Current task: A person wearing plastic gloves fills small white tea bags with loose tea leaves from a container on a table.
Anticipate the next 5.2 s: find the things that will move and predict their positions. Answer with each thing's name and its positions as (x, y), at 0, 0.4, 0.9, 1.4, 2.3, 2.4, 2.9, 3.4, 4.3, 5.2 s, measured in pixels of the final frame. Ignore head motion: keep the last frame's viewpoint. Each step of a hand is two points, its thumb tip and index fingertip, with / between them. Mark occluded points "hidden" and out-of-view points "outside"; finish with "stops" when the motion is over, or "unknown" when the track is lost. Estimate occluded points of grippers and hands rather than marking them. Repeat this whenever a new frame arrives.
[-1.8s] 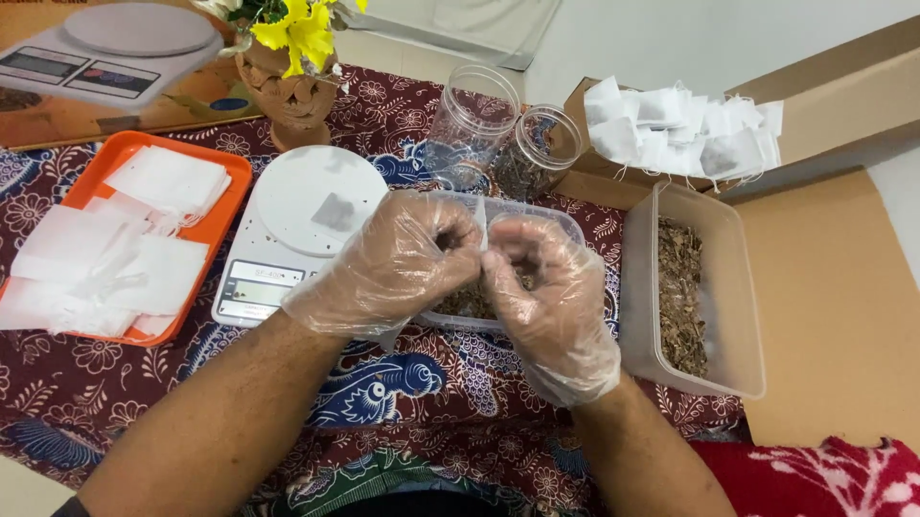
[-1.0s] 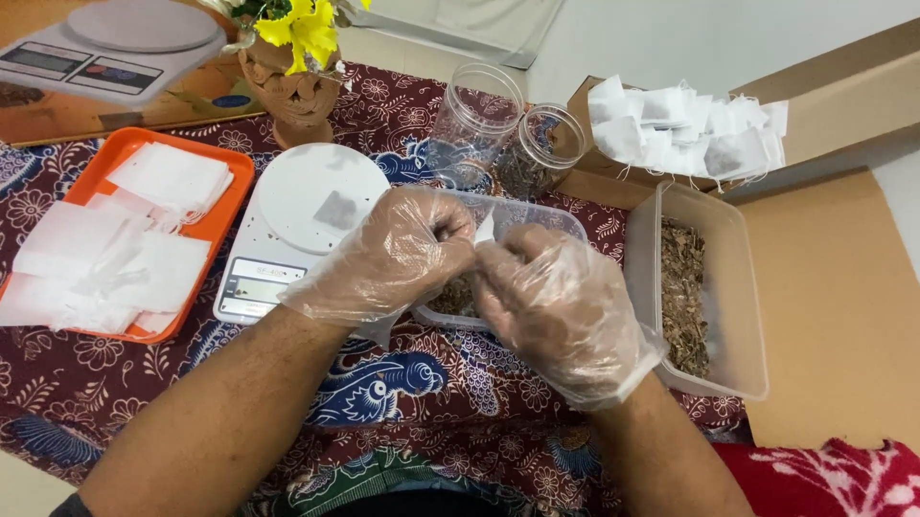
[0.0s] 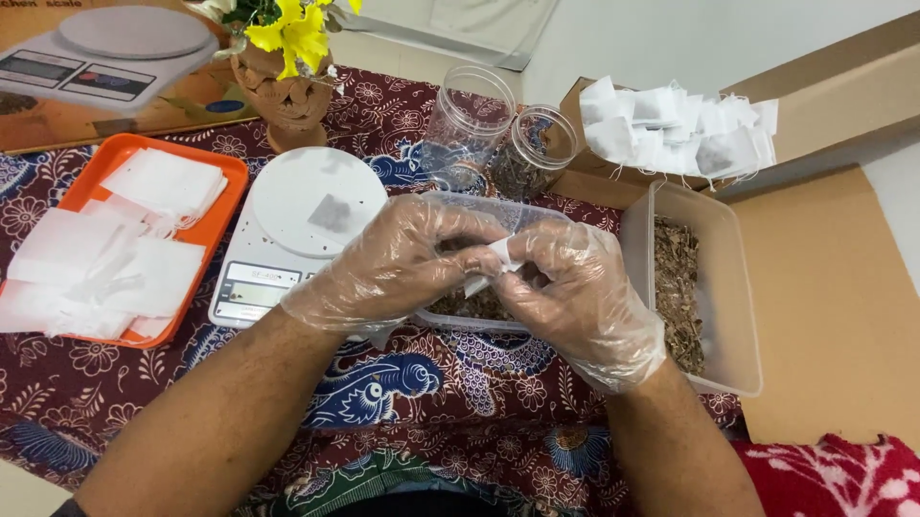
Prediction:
white tea bag: (492, 264) (487, 270) (485, 264) (488, 245) (489, 247) (491, 247) (490, 245) (488, 245) (484, 243) (483, 237)
left hand: (506, 257)/(515, 246) (497, 248)/(484, 274) (484, 236)/(476, 255) (484, 224)/(483, 233) (486, 240)/(494, 228) (487, 236)/(487, 236) (482, 221)/(485, 227) (492, 225)/(488, 225) (494, 220)/(488, 232) (484, 215)/(487, 228)
right hand: (497, 260)/(488, 250) (486, 273)/(487, 270) (505, 257)/(500, 260) (526, 252)/(515, 239) (449, 305)/(459, 267) (443, 308)/(454, 266) (468, 308)/(486, 275) (497, 292)/(498, 286) (495, 212)/(516, 201) (515, 236)/(506, 228)

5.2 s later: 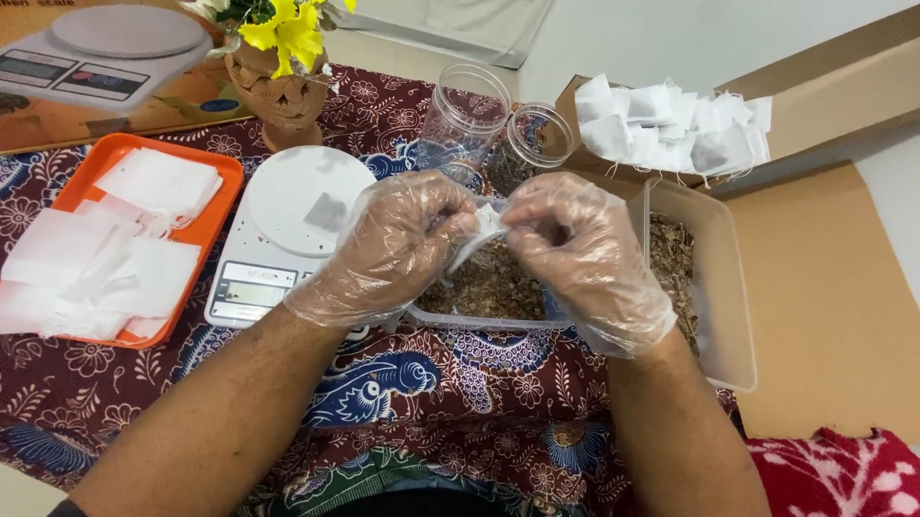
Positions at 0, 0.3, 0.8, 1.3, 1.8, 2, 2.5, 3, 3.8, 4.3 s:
right hand: (509, 235)/(500, 227) (482, 236)/(479, 231) (508, 242)/(498, 227) (462, 298)/(478, 271) (476, 293)/(476, 287) (486, 279)/(481, 276) (496, 230)/(495, 227) (500, 223)/(479, 219) (438, 308)/(449, 299) (448, 297)/(456, 273)

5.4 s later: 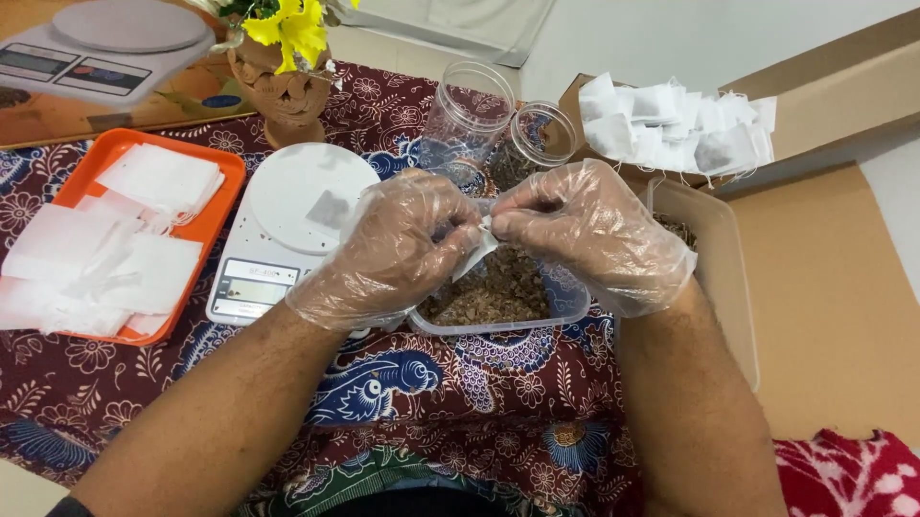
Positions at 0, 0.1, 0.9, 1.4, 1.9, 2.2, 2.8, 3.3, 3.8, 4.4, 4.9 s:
white tea bag: (479, 246) (482, 245) (480, 229) (478, 229) (474, 237) (473, 239) (472, 240) (486, 245) (485, 238) (437, 189) (335, 203)
left hand: (471, 219)/(467, 220) (473, 218)/(467, 219) (469, 205)/(479, 212) (465, 193)/(475, 211) (469, 200)/(480, 209) (469, 203)/(480, 209) (468, 204)/(481, 201) (483, 213)/(477, 240) (481, 209)/(482, 220) (424, 159)/(427, 186) (320, 167)/(325, 210)
right hand: (479, 219)/(484, 216) (483, 214)/(481, 215) (450, 294)/(463, 281) (503, 260)/(495, 255) (488, 203)/(491, 202) (470, 205)/(482, 207) (482, 223)/(478, 219) (504, 237)/(492, 225) (492, 222)/(489, 238) (509, 250)/(506, 223) (472, 334)/(470, 344)

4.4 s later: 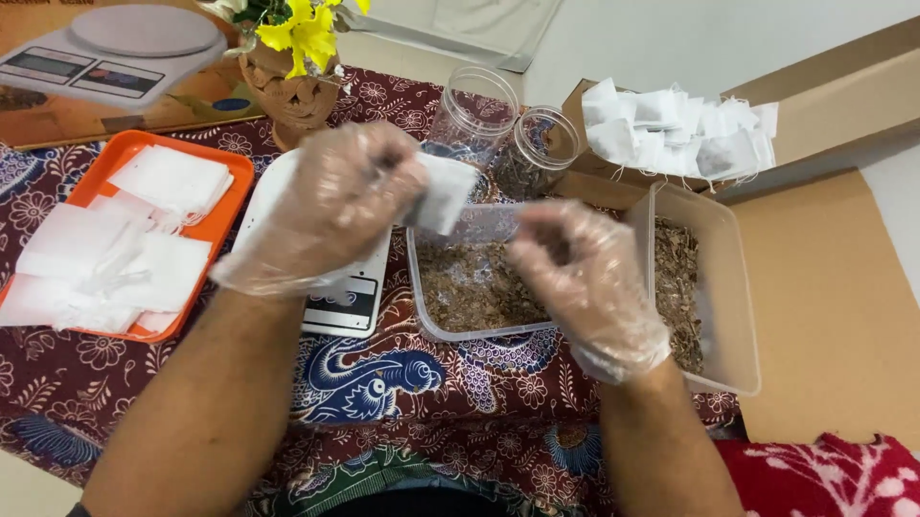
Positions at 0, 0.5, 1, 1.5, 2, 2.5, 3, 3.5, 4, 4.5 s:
white tea bag: (438, 194) (339, 207) (320, 212) stops
white tea bag: hidden hidden hidden hidden hidden hidden hidden hidden (159, 273) (205, 226)
left hand: (426, 164)/(429, 190) (324, 172)/(328, 213) (314, 173)/(310, 196) (146, 169)/(138, 165) (193, 197)/(154, 223) (191, 183)/(156, 215) (199, 216)/(178, 210) (172, 269)/(186, 259) (164, 236)/(177, 242) (167, 177)/(184, 179)
right hand: (509, 254)/(506, 227) (472, 337)/(470, 347) (474, 337)/(470, 338) (465, 339)/(463, 337) (464, 339)/(458, 337) (461, 338)/(456, 337) (461, 340)/(454, 333) (459, 342)/(455, 335) (459, 343)/(452, 334) (459, 351)/(460, 326)

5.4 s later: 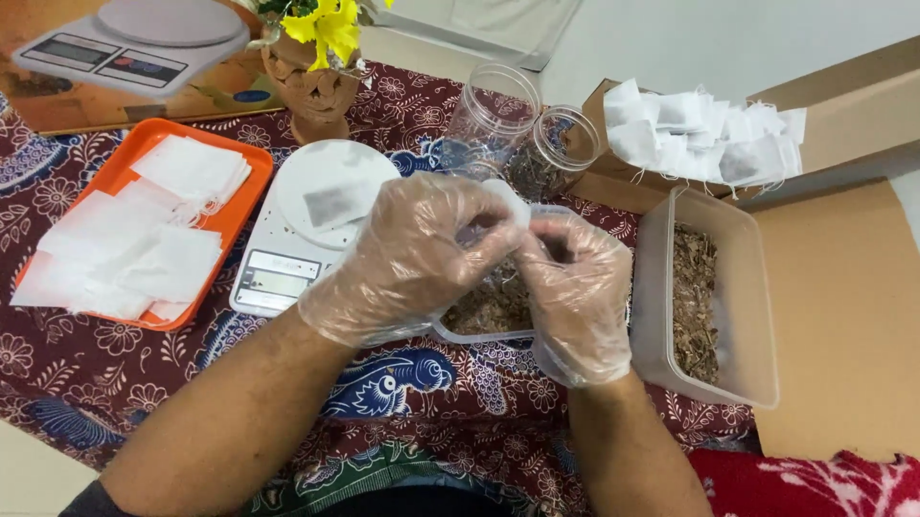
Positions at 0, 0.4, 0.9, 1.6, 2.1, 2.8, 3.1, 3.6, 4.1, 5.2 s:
white tea bag: (506, 203) (519, 208) (502, 204) (496, 207) (494, 206) (487, 205) (489, 205) (493, 211) (499, 228) (504, 244)
left hand: (520, 215)/(526, 220) (508, 223)/(514, 226) (511, 228)/(510, 241) (511, 228)/(500, 247) (504, 234)/(501, 240) (495, 230)/(492, 250) (495, 226)/(487, 251) (488, 227)/(477, 261) (480, 217)/(480, 248) (489, 221)/(516, 221)
right hand: (507, 236)/(512, 235) (498, 245)/(491, 234) (497, 239)/(502, 229) (501, 242)/(507, 225) (499, 241)/(504, 224) (485, 239)/(491, 229) (489, 240)/(490, 231) (500, 245)/(497, 239) (489, 241)/(502, 230) (508, 250)/(499, 245)

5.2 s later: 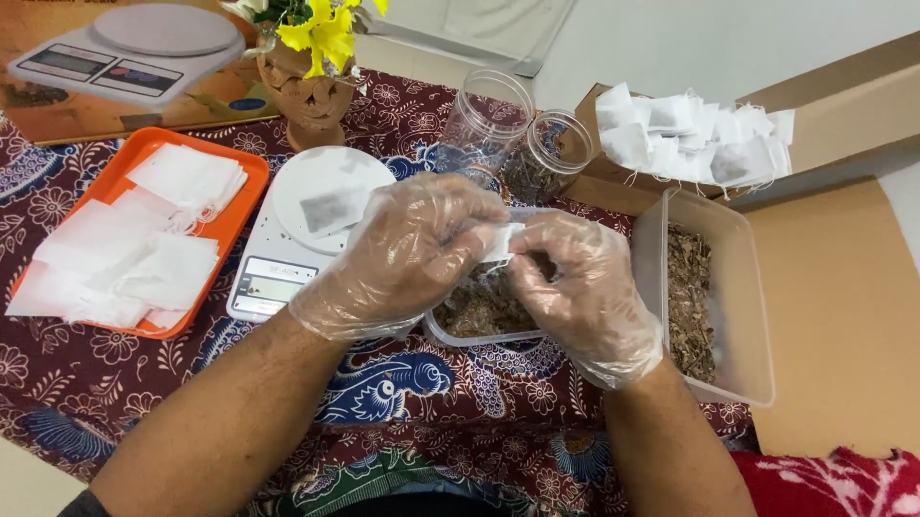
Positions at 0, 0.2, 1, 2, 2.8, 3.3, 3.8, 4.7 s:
white tea bag: (500, 243) (511, 239) (514, 237) (503, 264) (505, 258) (506, 256) (504, 248) (496, 247)
left hand: (485, 219)/(513, 219) (506, 246)/(517, 235) (512, 230)/(509, 242) (503, 243)/(511, 238) (511, 247)/(525, 239) (516, 246)/(511, 253) (502, 232)/(498, 246) (486, 226)/(483, 248)
right hand: (505, 249)/(495, 245) (516, 240)/(510, 238) (484, 256)/(490, 228) (500, 241)/(506, 242) (507, 242)/(493, 257) (494, 254)/(488, 244) (516, 250)/(510, 247) (522, 310)/(521, 295)

